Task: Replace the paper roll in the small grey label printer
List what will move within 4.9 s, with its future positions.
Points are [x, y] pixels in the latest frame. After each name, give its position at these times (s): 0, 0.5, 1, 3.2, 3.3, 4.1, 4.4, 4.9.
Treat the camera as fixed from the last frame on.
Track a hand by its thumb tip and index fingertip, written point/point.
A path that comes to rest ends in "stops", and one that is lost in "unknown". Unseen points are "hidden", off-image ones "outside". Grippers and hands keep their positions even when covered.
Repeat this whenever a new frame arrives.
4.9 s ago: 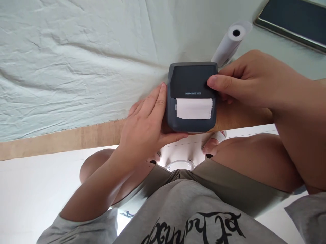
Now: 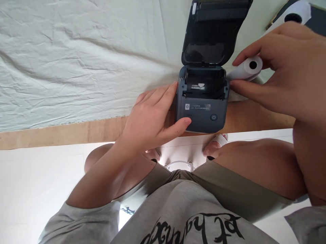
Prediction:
white paper roll with narrow core: [246, 69] [228, 71] [210, 73] [204, 98] [204, 98] [205, 109] stops
left hand: [192, 118]/[183, 86] [190, 118]/[182, 85] [193, 120]/[183, 85] [193, 108]/[186, 76] [193, 108]/[186, 77] [198, 104]/[199, 85] [198, 105]/[199, 89] [199, 138]/[196, 82]

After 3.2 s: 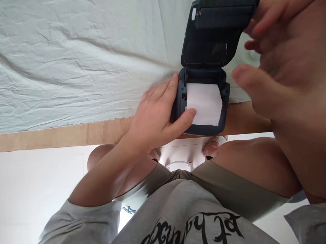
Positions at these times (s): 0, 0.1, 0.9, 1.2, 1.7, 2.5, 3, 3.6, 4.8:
white paper roll with narrow core: [204, 100] [204, 101] [205, 111] stops
left hand: [193, 111]/[186, 78] [193, 110]/[186, 79] [198, 108]/[199, 87] [197, 108]/[199, 91] [199, 141]/[196, 84] [200, 141]/[186, 85] [198, 139]/[182, 83] [199, 139]/[181, 83] [190, 135]/[184, 82]

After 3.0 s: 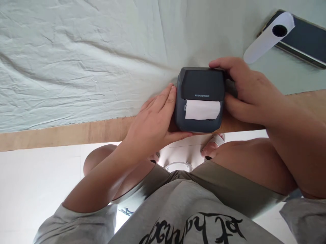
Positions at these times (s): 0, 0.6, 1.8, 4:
white paper roll with narrow core: [202, 110] [202, 110] [202, 110] [280, 55]
left hand: [196, 137]/[181, 84] [197, 136]/[180, 84] [189, 133]/[183, 83] [193, 123]/[177, 82]
right hand: [217, 95]/[202, 67] [218, 98]/[209, 58] [215, 104]/[209, 59] [248, 63]/[242, 70]

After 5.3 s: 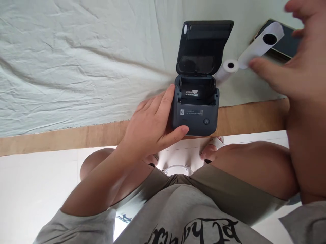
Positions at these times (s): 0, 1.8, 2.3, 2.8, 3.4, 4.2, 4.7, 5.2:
thin white paper roll with wide core: [260, 46] hidden hidden [226, 76] [199, 84] [198, 102] [201, 107] [201, 117]
left hand: [194, 130]/[173, 87] [197, 136]/[175, 86] [193, 137]/[187, 103] [198, 130]/[189, 111] [196, 141]/[191, 108] [196, 117]/[188, 81] [193, 126]/[183, 76] [190, 101]/[185, 82]

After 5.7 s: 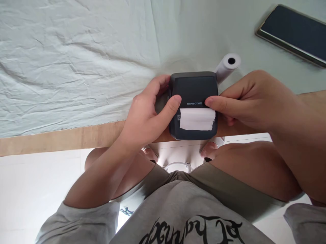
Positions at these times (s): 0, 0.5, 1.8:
left hand: [182, 97]/[180, 81] [183, 117]/[179, 87] [187, 139]/[177, 95]
right hand: [194, 104]/[233, 120] [196, 95]/[223, 120] [213, 87]/[225, 112]

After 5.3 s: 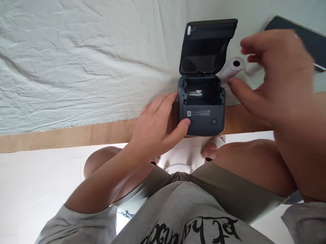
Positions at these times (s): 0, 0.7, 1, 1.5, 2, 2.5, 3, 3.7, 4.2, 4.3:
white paper roll with narrow core: [231, 69] [236, 77] [259, 58] [208, 76] [200, 93] [203, 101] [203, 105] [205, 115] stops
left hand: [183, 118]/[178, 97] [185, 118]/[181, 98] [186, 119]/[179, 97] [186, 119]/[182, 97] [183, 116]/[182, 98] [198, 103]/[192, 75] [197, 115]/[193, 75] [192, 93]/[191, 80] [188, 97]/[188, 79] [187, 96]/[188, 82]
right hand: [221, 86]/[223, 55] [221, 94]/[216, 69] [233, 79]/[253, 26] [206, 83]/[204, 79] [205, 95]/[205, 103] [214, 112]/[209, 114] [220, 96]/[248, 66] [211, 93]/[209, 73] [209, 94]/[205, 77] [211, 93]/[204, 77]

